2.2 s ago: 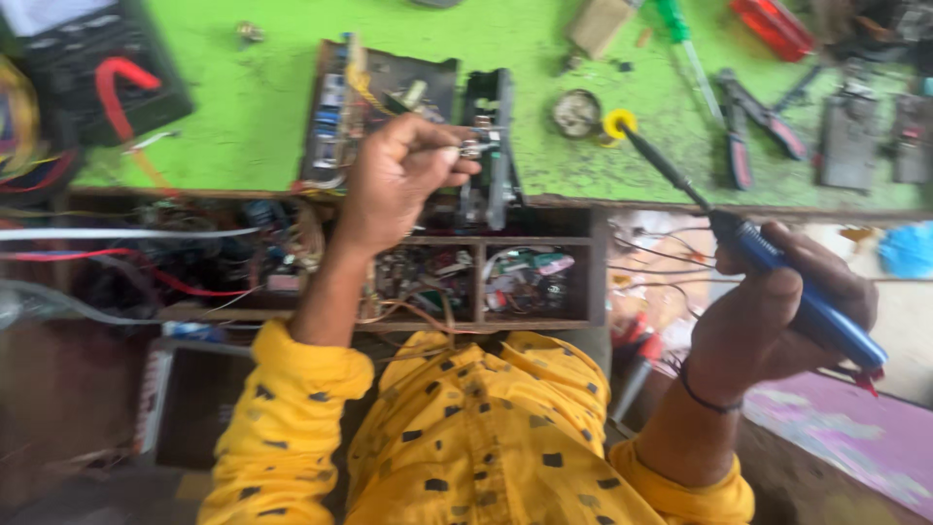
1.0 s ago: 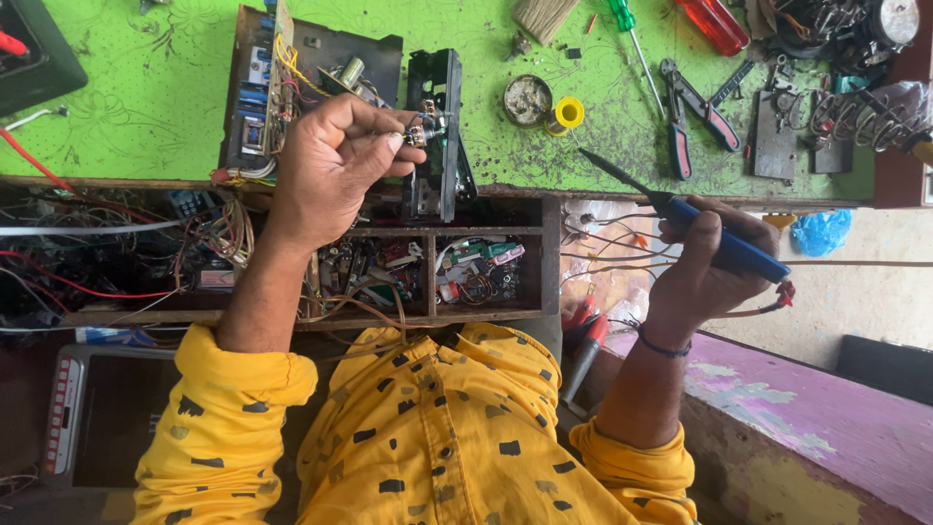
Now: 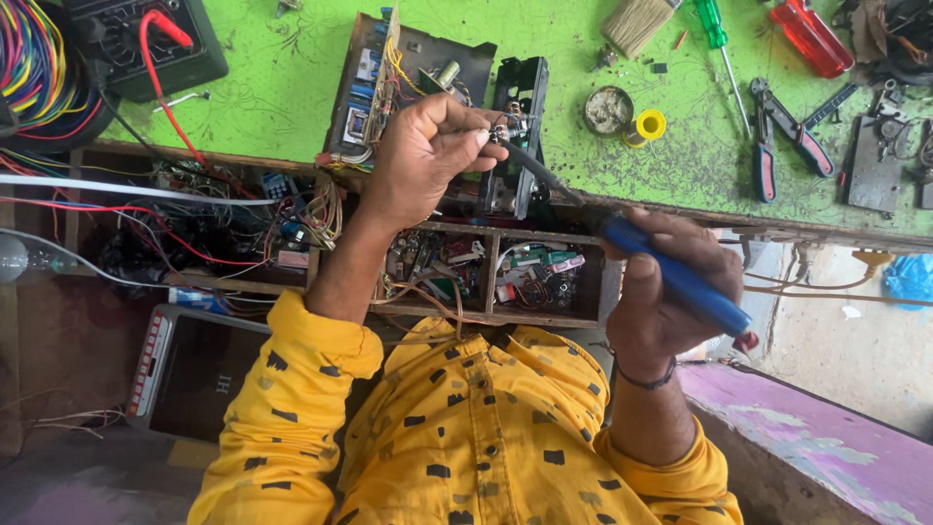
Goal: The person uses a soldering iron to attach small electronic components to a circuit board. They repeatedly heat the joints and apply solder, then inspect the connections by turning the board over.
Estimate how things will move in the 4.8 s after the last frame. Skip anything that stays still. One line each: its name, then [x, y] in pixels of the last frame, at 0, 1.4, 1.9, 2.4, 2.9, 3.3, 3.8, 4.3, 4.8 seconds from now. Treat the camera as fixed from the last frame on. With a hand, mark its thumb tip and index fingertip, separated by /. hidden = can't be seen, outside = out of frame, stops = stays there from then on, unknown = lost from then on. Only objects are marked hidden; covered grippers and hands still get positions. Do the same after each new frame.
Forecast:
blue soldering iron: [634, 244] [725, 206] [578, 80] [613, 59] [697, 162] [661, 205] [654, 199] stops
small wired potentiometer: [499, 131] [499, 132] [495, 131] [531, 97] [526, 80] [528, 90] stops
left hand: [479, 133]/[483, 132] [479, 134]/[481, 130] [473, 126]/[475, 122] [524, 116]/[510, 107] [523, 94]/[512, 93] [523, 101]/[512, 102] stops
right hand: [642, 256]/[667, 242] [683, 229]/[697, 221] [528, 133]/[529, 100] [551, 103]/[557, 86] [671, 190]/[686, 173] [673, 229]/[696, 209] [663, 222]/[682, 202] [671, 214]/[691, 192] [670, 215]/[688, 194]

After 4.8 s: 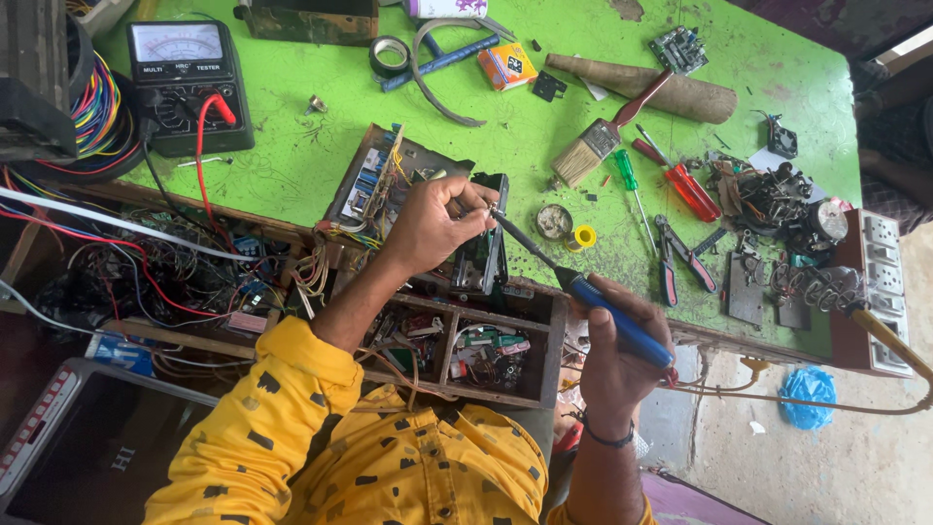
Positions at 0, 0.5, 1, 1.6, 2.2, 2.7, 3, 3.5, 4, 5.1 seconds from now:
blue soldering iron: [586, 292] [587, 291] [582, 295] [578, 214] [548, 199] [613, 180] [549, 213] [529, 203] [555, 205] [561, 192]
small wired potentiometer: [491, 209] [491, 210] [491, 215] [498, 201] [501, 225] [463, 218] [465, 221] [477, 211] [490, 212] [492, 209]
left hand: [486, 213]/[478, 215] [484, 214]/[480, 213] [484, 218]/[480, 217] [487, 225]/[492, 219] [491, 231]/[491, 228] [476, 217]/[473, 217] [469, 208]/[489, 202] [454, 243]/[488, 196] [487, 223]/[503, 183] [494, 222]/[501, 190]
right hand: [597, 310]/[610, 296] [599, 311]/[610, 296] [590, 313]/[603, 296] [530, 237]/[539, 218] [505, 230]/[517, 215] [558, 197]/[567, 181] [491, 247]/[500, 223] [483, 235]/[489, 213] [495, 232]/[505, 217] [500, 222]/[505, 209]

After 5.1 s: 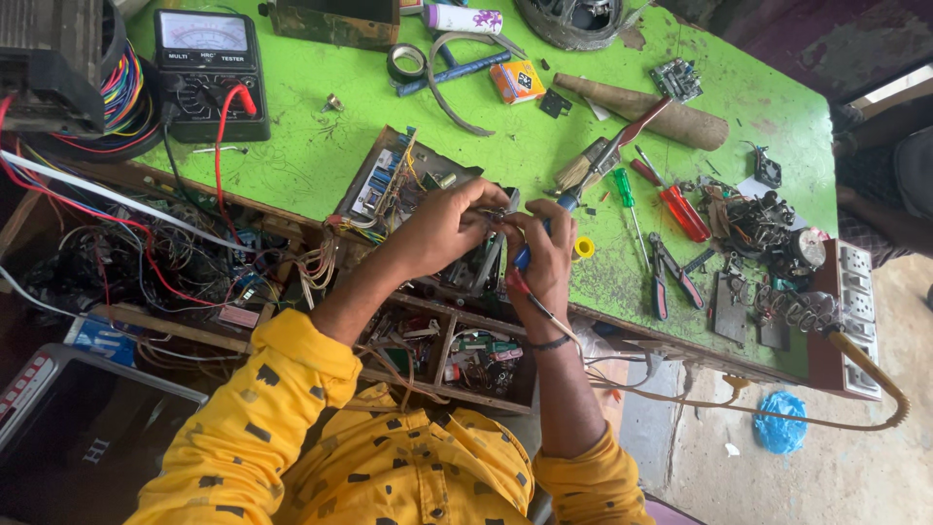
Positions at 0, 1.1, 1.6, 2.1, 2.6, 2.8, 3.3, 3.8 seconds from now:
blue soldering iron: [563, 206] [561, 211] [558, 213] [558, 216] [553, 222] [547, 220] [546, 224] [541, 226]
small wired potentiometer: [496, 217] [500, 229] [497, 235] [493, 227] [490, 234] [484, 234] [479, 233] [475, 240]
left hand: [497, 230]/[505, 200] [478, 233]/[504, 223] [478, 245]/[491, 233] [480, 229]/[469, 224] [484, 239]/[475, 238] [478, 237]/[466, 240] [473, 234]/[472, 235] [470, 241]/[474, 240]
right hand: [502, 230]/[508, 218] [499, 241]/[515, 224] [497, 244]/[509, 227] [496, 239]/[512, 225] [488, 248]/[504, 232] [485, 248]/[498, 230] [483, 247]/[495, 235] [479, 254]/[487, 241]

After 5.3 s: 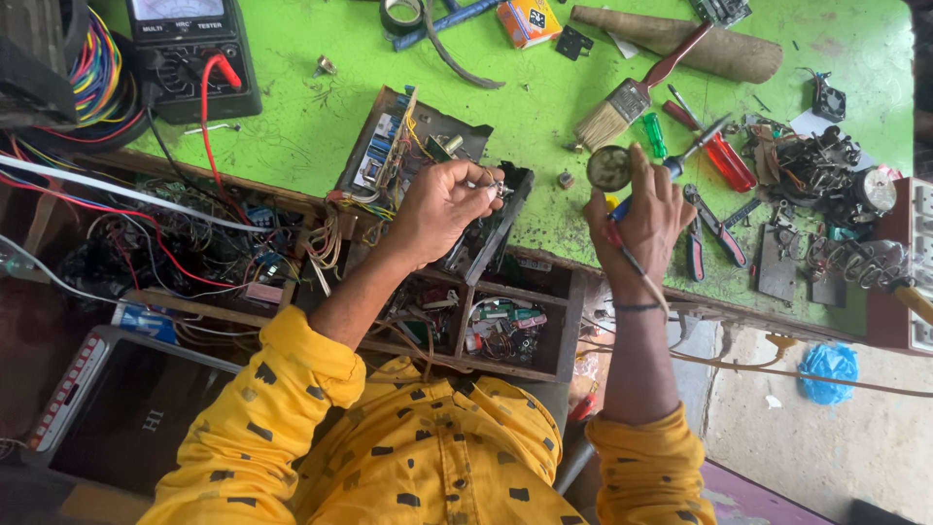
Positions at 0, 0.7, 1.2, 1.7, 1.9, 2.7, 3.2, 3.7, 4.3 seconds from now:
blue soldering iron: [663, 174] [583, 205] [583, 204] [643, 223] [635, 241] [556, 180] [557, 200] [643, 336] [609, 305]
small wired potentiometer: [499, 188] [500, 188] [498, 189] [492, 192] [486, 195] [488, 206] [487, 206] [488, 219] [486, 219]
round metal flux tin: [609, 168] [507, 220] [502, 222] [562, 224] stops
left hand: [491, 190]/[495, 189] [498, 198]/[496, 195] [495, 200]/[491, 201] [482, 191]/[480, 193] [478, 194]/[474, 195] [476, 203]/[473, 203] [475, 203]/[473, 201] [474, 217]/[474, 215] [475, 217]/[472, 215]
right hand: [593, 200]/[630, 152] [483, 250]/[530, 206] [486, 258]/[529, 210] [559, 251]/[593, 214] [605, 259]/[622, 240] [500, 217]/[511, 206] [524, 227]/[526, 211] [678, 372]/[694, 348] [638, 334]/[646, 316]

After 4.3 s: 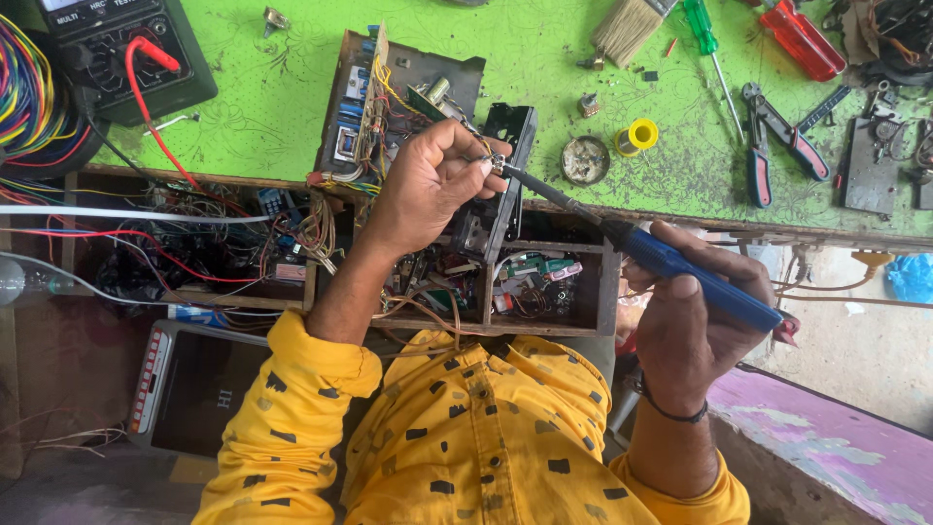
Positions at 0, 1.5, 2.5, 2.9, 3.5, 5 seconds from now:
blue soldering iron: [649, 249] [648, 252] [637, 250] [636, 250] [644, 252] [794, 274]
left hand: [482, 164]/[479, 162] [481, 169]/[477, 164] [483, 169]/[477, 167] [482, 171]/[475, 168] [481, 172]/[474, 168] [484, 186]/[474, 179]
right hand: [687, 282]/[696, 257] [687, 281]/[690, 256] [675, 276]/[679, 255] [673, 279]/[677, 256] [679, 285]/[685, 257] [891, 306]/[867, 278]

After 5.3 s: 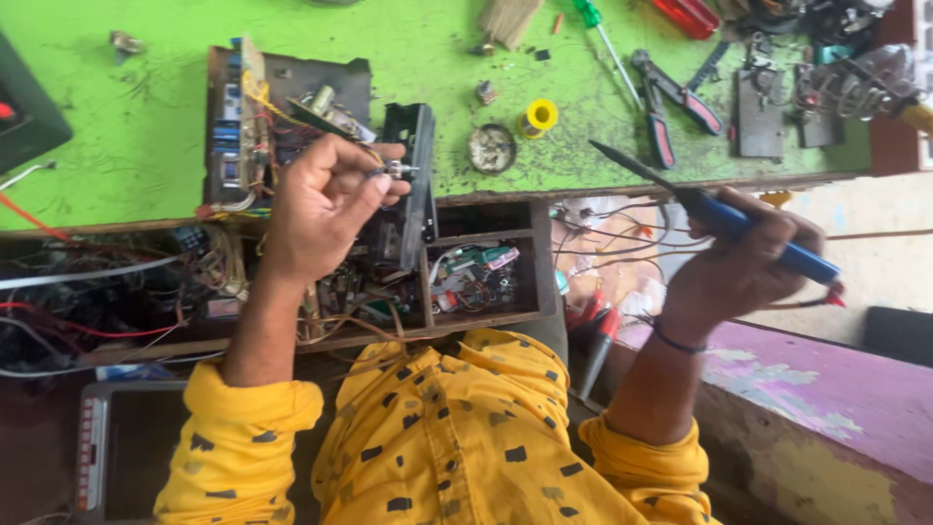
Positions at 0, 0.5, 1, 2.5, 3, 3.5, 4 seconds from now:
blue soldering iron: [714, 213] [675, 195] [665, 209] [563, 228] [708, 250] outside [888, 106]
small wired potentiometer: [394, 171] [393, 167] [400, 165] [403, 169] [400, 168] [383, 149] [376, 125]
left hand: [385, 180]/[375, 170] [379, 177]/[374, 168] [389, 176]/[381, 169] [391, 181]/[381, 174] [388, 181]/[379, 172] [378, 162]/[360, 127] [382, 137]/[366, 117]
right hand: [790, 226]/[765, 216] [728, 195]/[706, 191] [722, 232]/[705, 209] [627, 248]/[613, 217] [807, 296]/[777, 253] outside [788, 146]/[764, 160]

